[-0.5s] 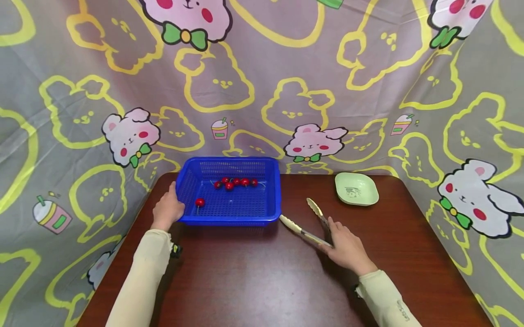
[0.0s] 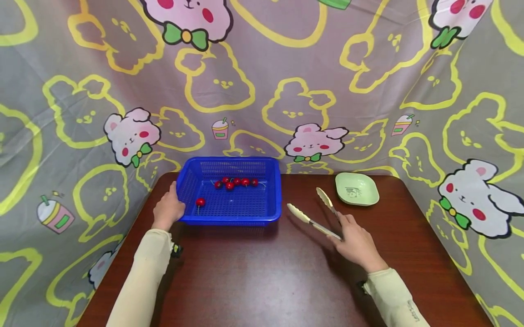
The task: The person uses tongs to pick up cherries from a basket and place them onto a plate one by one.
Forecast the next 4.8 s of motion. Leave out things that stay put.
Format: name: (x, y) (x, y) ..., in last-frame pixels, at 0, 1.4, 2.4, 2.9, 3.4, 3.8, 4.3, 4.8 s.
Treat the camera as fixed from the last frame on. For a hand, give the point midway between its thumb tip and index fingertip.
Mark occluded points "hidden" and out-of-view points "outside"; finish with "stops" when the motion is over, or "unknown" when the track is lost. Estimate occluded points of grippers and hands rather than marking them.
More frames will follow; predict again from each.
metal tongs with cream tips: (330, 223) (311, 198) (275, 191) (272, 191) stops
left hand: (176, 192) (178, 192) (186, 190) stops
right hand: (334, 224) (313, 199) (281, 192) (277, 192) (273, 193) stops

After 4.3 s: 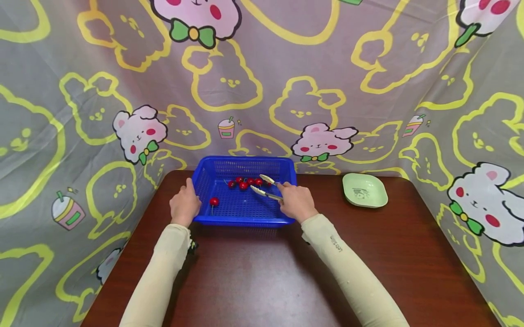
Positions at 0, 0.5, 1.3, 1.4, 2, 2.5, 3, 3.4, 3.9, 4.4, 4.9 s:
metal tongs with cream tips: (274, 191) (274, 189) (274, 189) (274, 189) (274, 190) (274, 189) (273, 187) (274, 185) (282, 184) (296, 182) (321, 184)
red cherry: (259, 183) (259, 183) (258, 181) (259, 182) (258, 182) (258, 180) (255, 177) (254, 172) (261, 166) (274, 163) (299, 160)
right hand: (278, 194) (278, 195) (279, 196) (279, 196) (279, 199) (278, 197) (278, 193) (279, 191) (288, 190) (302, 189) (326, 191)

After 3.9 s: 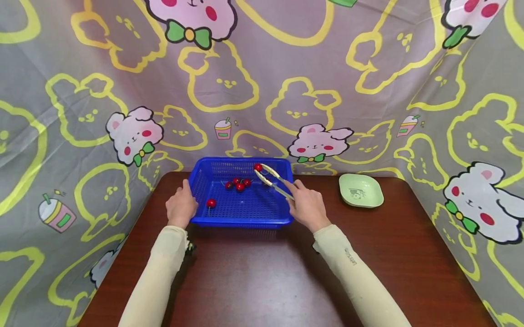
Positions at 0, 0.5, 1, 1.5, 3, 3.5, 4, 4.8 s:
metal tongs with cream tips: (279, 184) (293, 183) (318, 184) (344, 193) (362, 200) (360, 200) (360, 200) (342, 184)
red cherry: (258, 167) (271, 164) (295, 160) (325, 169) (345, 180) (344, 181) (344, 183) (342, 186)
right hand: (285, 191) (299, 190) (323, 191) (350, 200) (368, 207) (366, 207) (366, 206) (349, 194)

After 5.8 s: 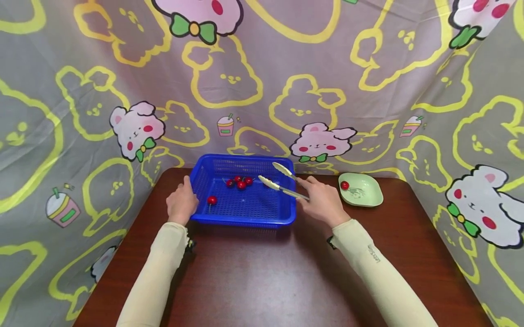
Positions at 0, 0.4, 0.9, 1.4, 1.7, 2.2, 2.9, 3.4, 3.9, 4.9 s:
metal tongs with cream tips: (291, 185) (286, 187) (282, 186) (281, 186) (281, 186) (280, 183) (280, 180) (279, 184) stops
right hand: (297, 189) (290, 190) (286, 190) (287, 192) (286, 192) (284, 187) (284, 184) (284, 187) (284, 193) (284, 192)

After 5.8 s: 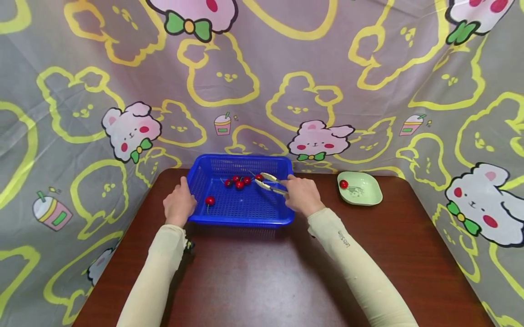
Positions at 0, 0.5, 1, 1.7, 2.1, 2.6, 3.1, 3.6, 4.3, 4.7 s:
metal tongs with cream tips: (278, 185) (279, 186) (278, 184) (281, 182) (282, 183) (298, 182) (327, 180) (356, 187) (371, 193) (371, 194)
red cherry: (259, 177) (259, 177) (257, 173) (257, 170) (258, 170) (272, 165) (301, 160) (331, 164) (351, 173) (352, 176)
right hand: (282, 190) (283, 190) (283, 189) (286, 188) (289, 189) (305, 188) (335, 188) (361, 194) (376, 201) (376, 203)

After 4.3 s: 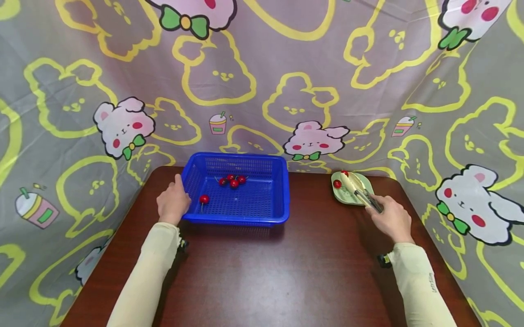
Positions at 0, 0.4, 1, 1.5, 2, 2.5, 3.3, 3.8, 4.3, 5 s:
metal tongs with cream tips: (364, 193) (364, 195) (363, 197) (363, 200) (362, 201) (365, 198) (338, 185) (297, 183) (266, 180) (253, 191)
red cherry: (346, 174) (346, 177) (346, 181) (346, 183) (346, 184) hidden hidden (345, 185) stops
right hand: (369, 202) (369, 204) (370, 206) (369, 207) (369, 209) (372, 206) (344, 192) (304, 191) (272, 186) (257, 194)

